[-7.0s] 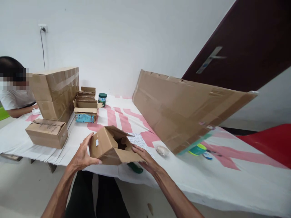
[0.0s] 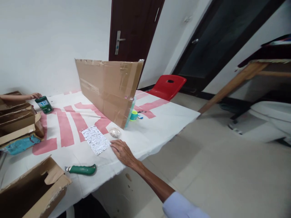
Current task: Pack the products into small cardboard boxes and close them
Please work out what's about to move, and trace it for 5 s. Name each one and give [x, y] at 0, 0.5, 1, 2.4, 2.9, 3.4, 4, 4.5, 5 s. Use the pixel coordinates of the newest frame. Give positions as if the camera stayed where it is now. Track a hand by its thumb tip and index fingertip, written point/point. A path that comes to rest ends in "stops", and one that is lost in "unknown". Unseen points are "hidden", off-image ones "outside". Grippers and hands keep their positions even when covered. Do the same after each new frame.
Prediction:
small open cardboard box: hidden hidden [37, 209] outside outside [12, 170] [16, 153] [13, 145] [11, 154]
green utility knife: [82, 170] [82, 170] [82, 170] [82, 170] [82, 170] [82, 170] [74, 176] [75, 173] [76, 174]
right hand: [113, 147]/[109, 147] [113, 148]/[110, 150] [97, 157]/[95, 157] [42, 175]/[40, 177] [69, 214]/[63, 172] [38, 169]/[37, 145] [86, 175]/[81, 171] [85, 174]/[82, 171] [85, 171]/[84, 171]

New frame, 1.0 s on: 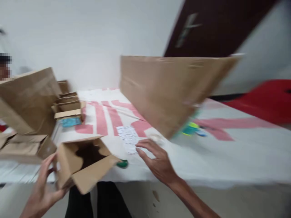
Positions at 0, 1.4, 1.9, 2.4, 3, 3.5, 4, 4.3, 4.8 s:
small open cardboard box: [84, 162] [77, 174] [72, 177] [65, 133] [65, 123] [64, 117] [62, 123] stops
small taped cardboard box: [28, 149] [28, 149] [28, 149] [28, 149] [28, 149] [28, 149] [28, 149] [28, 149] [21, 155]
green utility knife: [122, 163] [122, 163] [122, 163] [122, 163] [107, 154] [110, 152] [111, 153] [110, 155] [106, 158]
left hand: [66, 179]/[58, 155] [67, 193]/[58, 160] [55, 197]/[54, 165] [67, 153]/[62, 149] [72, 131]/[69, 136] [69, 124]/[67, 130] unknown
right hand: [134, 148]/[132, 147] [97, 139]/[94, 141] [97, 180]/[95, 150] [78, 139]/[79, 122] [113, 161]/[109, 155] [113, 160]/[110, 156] [113, 157]/[112, 156] [114, 157]/[114, 157] [114, 158]/[114, 158]

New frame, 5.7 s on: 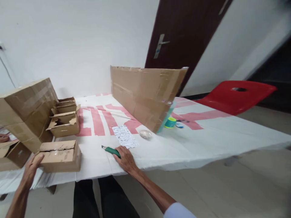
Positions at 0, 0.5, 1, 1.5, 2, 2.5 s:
small taped cardboard box: [60, 156] [80, 165] [87, 169] [99, 164] [97, 165] [96, 163]
green utility knife: [111, 151] [114, 154] [114, 157] hidden hidden hidden
left hand: [43, 152]/[42, 151] [64, 180]/[58, 157] [69, 188]/[60, 166] [83, 200]/[70, 164] [81, 200]/[70, 166] [90, 193]/[76, 159]
right hand: [116, 153]/[115, 153] [116, 156]/[116, 153] [114, 155]/[114, 152] [115, 152]/[112, 150] [112, 150]/[110, 152] [72, 178]/[71, 181]

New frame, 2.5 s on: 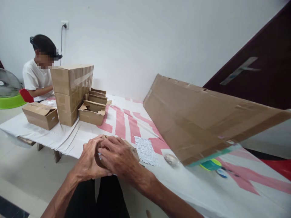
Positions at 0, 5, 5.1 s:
small taped cardboard box: [121, 153] [99, 149] [101, 150]
left hand: [110, 172]/[106, 140] [85, 156]/[80, 140] [86, 157]/[81, 141]
right hand: [101, 153]/[98, 155] [163, 154]/[158, 152] [154, 155]/[151, 155]

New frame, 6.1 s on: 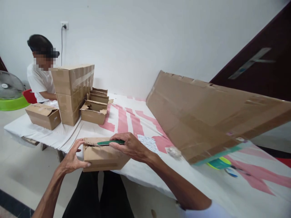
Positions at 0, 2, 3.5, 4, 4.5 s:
small taped cardboard box: [105, 154] [105, 153] hidden [112, 153] [116, 152]
green utility knife: [109, 143] hidden [147, 167] stops
left hand: [90, 163]/[88, 143] [92, 161]/[88, 137] unknown
right hand: [111, 143]/[109, 145] [113, 154]/[113, 154] [113, 149]/[113, 149] [117, 143]/[119, 147] unknown

